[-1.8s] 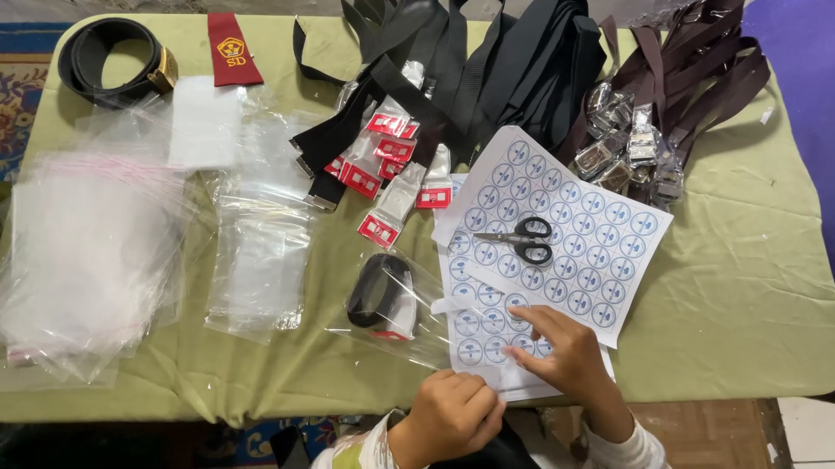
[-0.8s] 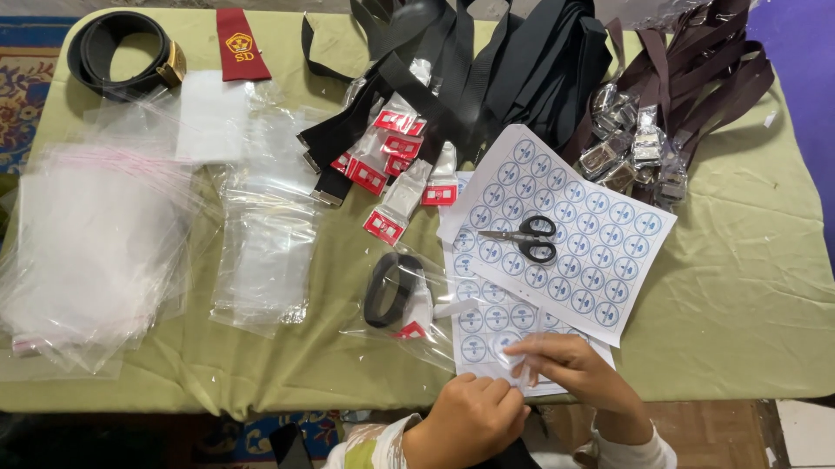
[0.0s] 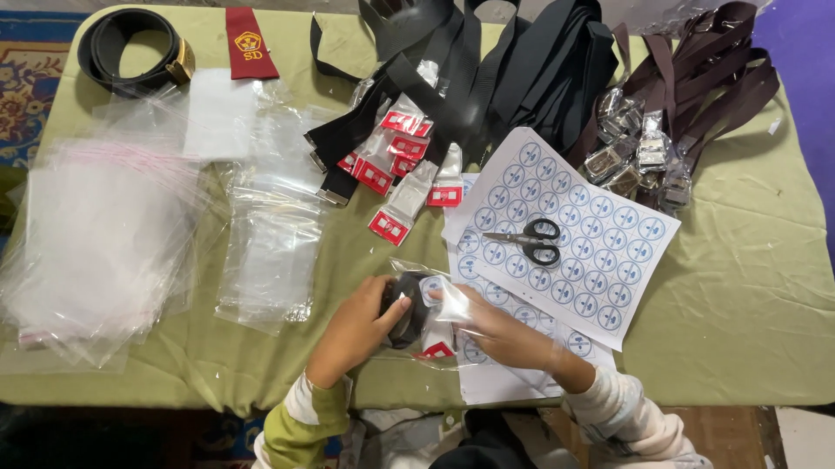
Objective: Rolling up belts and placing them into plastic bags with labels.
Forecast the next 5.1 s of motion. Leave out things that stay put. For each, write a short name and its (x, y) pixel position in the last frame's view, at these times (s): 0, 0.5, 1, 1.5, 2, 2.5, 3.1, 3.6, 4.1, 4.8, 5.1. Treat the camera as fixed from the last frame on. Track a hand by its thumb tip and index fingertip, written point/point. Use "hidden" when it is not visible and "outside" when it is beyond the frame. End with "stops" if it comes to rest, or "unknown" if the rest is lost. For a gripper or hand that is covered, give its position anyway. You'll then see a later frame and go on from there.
clear plastic bag with rolled black belt: (417, 313) (434, 254) (448, 228) (450, 218) (451, 219) (445, 215) (451, 218) (443, 206) stops
round blue and white sticker: (433, 290) (458, 244) (469, 224) (471, 207) (469, 210) (478, 233) (472, 253) (469, 245) (482, 228) (474, 230) (476, 233)
left hand: (409, 300)/(393, 283) (430, 249)/(440, 230) (434, 217)/(445, 189) (433, 208)/(449, 198) (435, 207)/(452, 193) (425, 207)/(445, 191) (430, 211)/(453, 199) (437, 218)/(449, 184) (428, 209)/(446, 178) (430, 213)/(444, 194) (436, 207)/(444, 192)
right hand: (456, 317)/(435, 281) (488, 260)/(459, 244) (483, 229)/(469, 201) (472, 217)/(476, 203) (473, 218)/(474, 197) (490, 235)/(469, 225) (479, 253)/(464, 247) (481, 245)/(466, 241) (495, 219)/(487, 219) (485, 222)/(482, 219) (482, 224)/(480, 215)

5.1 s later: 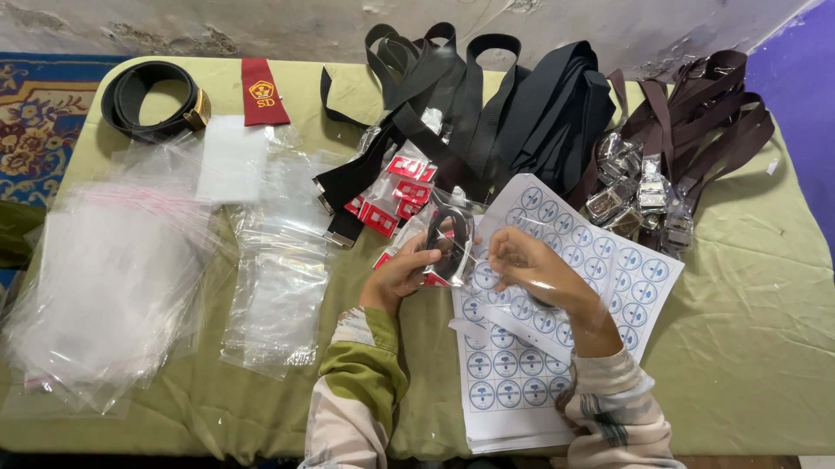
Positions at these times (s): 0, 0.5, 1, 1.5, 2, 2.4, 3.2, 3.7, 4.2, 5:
clear plastic bag with rolled black belt: (451, 246) (451, 251) (452, 256) (453, 256) (450, 254) (451, 254) (417, 219) (418, 219) (418, 224) (421, 225)
round blue and white sticker: (484, 274) (467, 223) (461, 228) (460, 229) (455, 226) (453, 225) (390, 194) (384, 196) (385, 203) (397, 203)
left hand: (443, 249)/(451, 233) (419, 228)/(441, 232) (439, 239)/(454, 228) (446, 241)/(454, 224) (441, 237)/(450, 222) (443, 241)/(452, 224) (387, 215)/(420, 190) (381, 216)/(410, 185) (384, 224)/(411, 186) (390, 227)/(419, 192)
right hand: (490, 265)/(487, 255) (497, 254)/(472, 220) (496, 259)/(469, 228) (495, 271)/(463, 228) (502, 282)/(470, 231) (482, 253)/(465, 222) (583, 274)/(565, 266) (461, 248)/(491, 238) (482, 235)/(491, 233) (462, 247)/(459, 249)

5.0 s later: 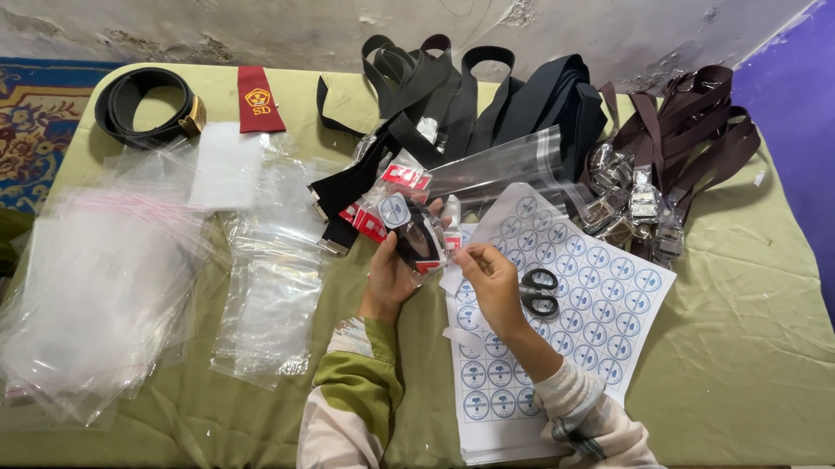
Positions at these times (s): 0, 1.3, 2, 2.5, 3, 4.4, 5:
clear plastic bag with rolled black belt: (417, 232) (438, 234) (508, 263) (514, 266) (494, 246) (490, 234) (511, 234)
round blue and white sticker: (394, 210) (410, 232) (474, 271) (485, 280) (465, 263) (460, 247) (480, 251)
left hand: (387, 233)/(416, 199) (403, 241)/(421, 196) (458, 263)/(461, 240) (465, 262)/(470, 249) (438, 239)/(436, 239) (436, 198)/(433, 208) (457, 210)/(440, 217)
right hand: (458, 254)/(456, 256) (503, 233)/(502, 240) (538, 249)/(540, 253) (544, 254)/(545, 255) (551, 227)/(553, 233) (557, 218)/(566, 213) (598, 216)/(595, 216)

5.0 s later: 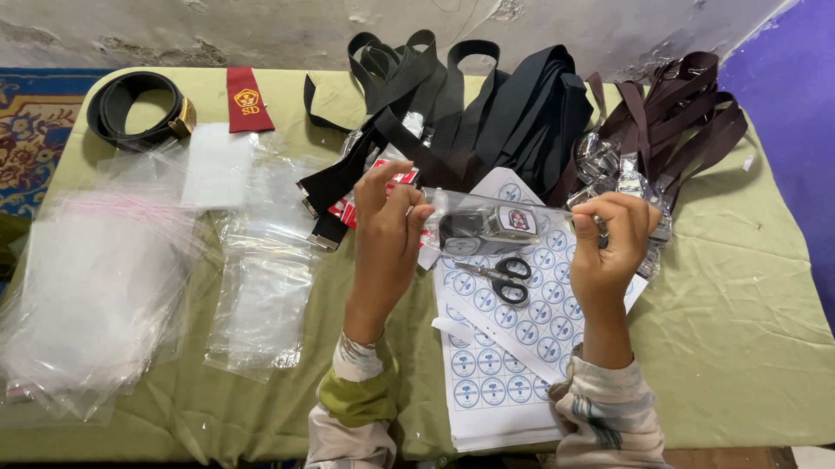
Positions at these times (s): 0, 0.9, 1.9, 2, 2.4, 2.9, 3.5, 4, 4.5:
clear plastic bag with rolled black belt: (491, 227) (538, 267) (503, 240) (502, 240) (501, 248) (495, 244) (757, 327) (782, 357) (774, 357)
round blue and white sticker: (461, 245) (507, 281) (472, 250) (471, 251) (469, 258) (465, 256) (741, 305) (783, 339) (774, 343)
black belt with red-tagged buckle: hidden hidden hidden hidden hidden hidden (386, 171) (375, 186) (363, 197)
left hand: (434, 204)/(421, 212) (493, 265)/(504, 245) (467, 256)/(468, 221) (471, 256)/(472, 220) (465, 263)/(469, 223) (462, 265)/(465, 218) (352, 207)/(346, 184) (369, 208)/(342, 182) (356, 211)/(328, 194)
right hand: (576, 207)/(575, 207) (639, 224)/(638, 221) (542, 262)/(551, 190) (542, 262)/(550, 191) (537, 279)/(550, 179) (533, 265)/(545, 185) (785, 356)/(792, 358) (822, 376)/(801, 371) (807, 382)/(793, 388)

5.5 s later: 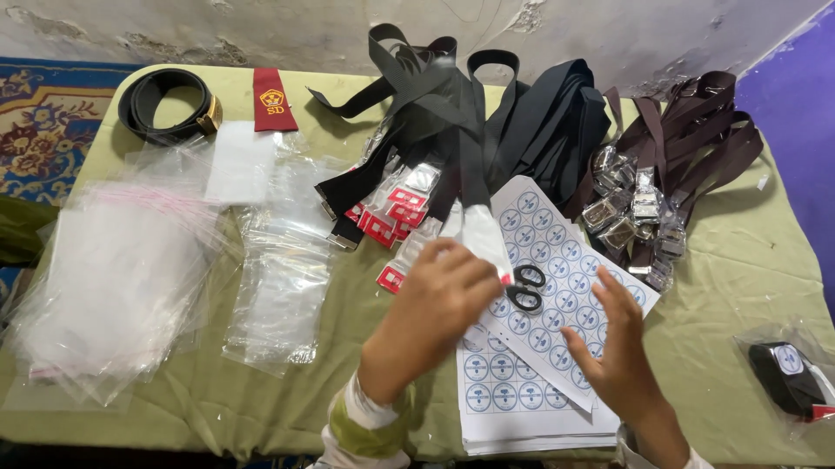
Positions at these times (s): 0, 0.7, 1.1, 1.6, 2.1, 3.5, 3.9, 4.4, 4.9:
black belt with red-tagged buckle: (475, 189) (510, 272) (536, 344) (524, 321) (519, 370) (391, 246) (415, 225) (425, 269) (439, 333)
left hand: (490, 289)/(506, 279) outside (495, 260)/(494, 219) (563, 429)/(573, 416) unknown
right hand: (563, 334)/(594, 285) (487, 292)/(492, 265) (518, 350)/(519, 335) (613, 468)/(614, 438) (488, 345)/(474, 323) (694, 209)/(676, 213) (833, 259)/outside unknown

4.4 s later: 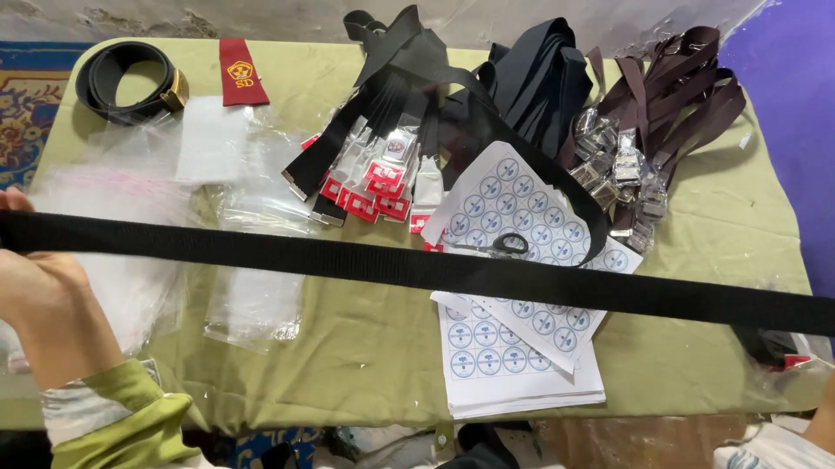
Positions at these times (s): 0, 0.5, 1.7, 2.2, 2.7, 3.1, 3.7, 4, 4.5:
black belt with red-tagged buckle: (411, 253) (424, 312) (357, 321) (375, 320) (379, 321) (410, 327) (401, 329) stops

